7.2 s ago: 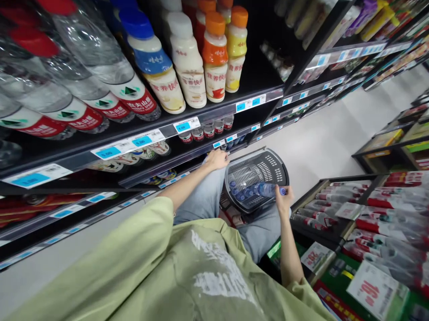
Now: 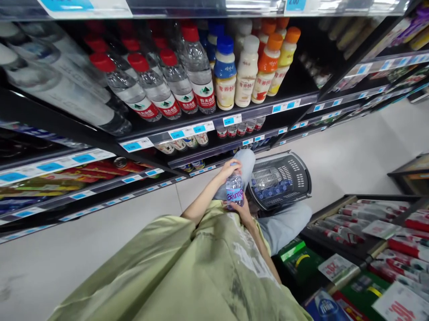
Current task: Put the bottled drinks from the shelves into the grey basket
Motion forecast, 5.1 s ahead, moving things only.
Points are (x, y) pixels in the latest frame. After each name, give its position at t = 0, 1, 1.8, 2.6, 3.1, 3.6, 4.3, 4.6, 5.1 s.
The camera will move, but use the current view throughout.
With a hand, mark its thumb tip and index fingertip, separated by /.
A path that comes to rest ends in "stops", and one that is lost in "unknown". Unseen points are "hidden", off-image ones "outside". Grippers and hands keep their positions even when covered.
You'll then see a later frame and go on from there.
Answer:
blue-capped Ganten water bottle: (234, 186) (230, 188) (237, 191) (237, 194) (239, 195) (242, 195) (260, 180) (263, 180) (261, 186)
left hand: (245, 164)/(240, 164) (234, 162)/(232, 162) (239, 164)/(236, 163) (243, 168)/(239, 167) (241, 169)/(240, 169) (239, 183)/(234, 182) (266, 175)/(265, 173) (268, 179)/(269, 176) (264, 186)/(265, 184)
right hand: (230, 203)/(235, 191) (238, 198)/(235, 197) (249, 198)/(236, 202) (247, 200)/(239, 206) (250, 198)/(239, 204) unknown

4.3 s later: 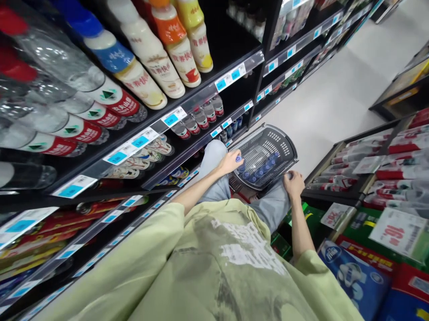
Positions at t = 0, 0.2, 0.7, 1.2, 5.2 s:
blue-capped Ganten water bottle: (237, 167) (244, 164) (250, 169) (251, 174) hidden
left hand: (242, 160)/(241, 158) (249, 161)/(249, 158) (252, 168)/(253, 165) (253, 172)/(254, 167) (312, 178)/(358, 211)
right hand: (287, 174)/(287, 172) (291, 175)/(291, 174) (296, 175)/(294, 175) (294, 172)/(292, 172) unknown

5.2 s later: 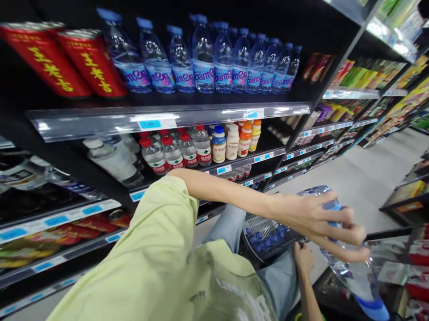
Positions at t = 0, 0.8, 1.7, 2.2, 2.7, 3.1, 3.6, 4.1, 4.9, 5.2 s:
blue-capped Ganten water bottle: (342, 247) (299, 247) (258, 270) (256, 269) (257, 264) (260, 264) (259, 266) (260, 267) (269, 261) (268, 253)
left hand: (322, 225)/(355, 256) (292, 237)/(305, 258) (269, 245)/(274, 244) (255, 268)/(257, 278) unknown

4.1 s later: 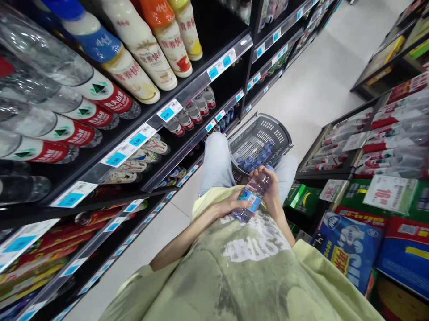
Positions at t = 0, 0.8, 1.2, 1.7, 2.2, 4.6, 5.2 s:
blue-capped Ganten water bottle: (253, 194) (260, 182) (257, 176) (265, 153) (263, 154) hidden hidden
left hand: (253, 205)/(254, 195) (227, 141)/(225, 135) (225, 134)/(223, 133) (218, 132)/(218, 134) (215, 135)/(216, 138) (215, 141)/(209, 134) (209, 141)/(205, 136)
right hand: (263, 169)/(263, 172) (271, 174)/(275, 181) (259, 172)/(264, 175) (263, 149)/(267, 149) (258, 149)/(262, 150) unknown

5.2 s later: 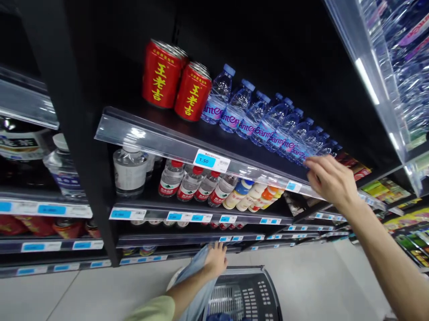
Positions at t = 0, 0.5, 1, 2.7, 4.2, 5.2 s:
blue-capped Ganten water bottle: (283, 131) (270, 123) (273, 129) outside outside outside
left hand: (225, 261)/(225, 251) (226, 265)/(227, 253) (228, 266)/(229, 256) outside unknown
right hand: (307, 172)/(299, 165) (266, 117)/(283, 93) (274, 115)/(287, 104) outside outside outside

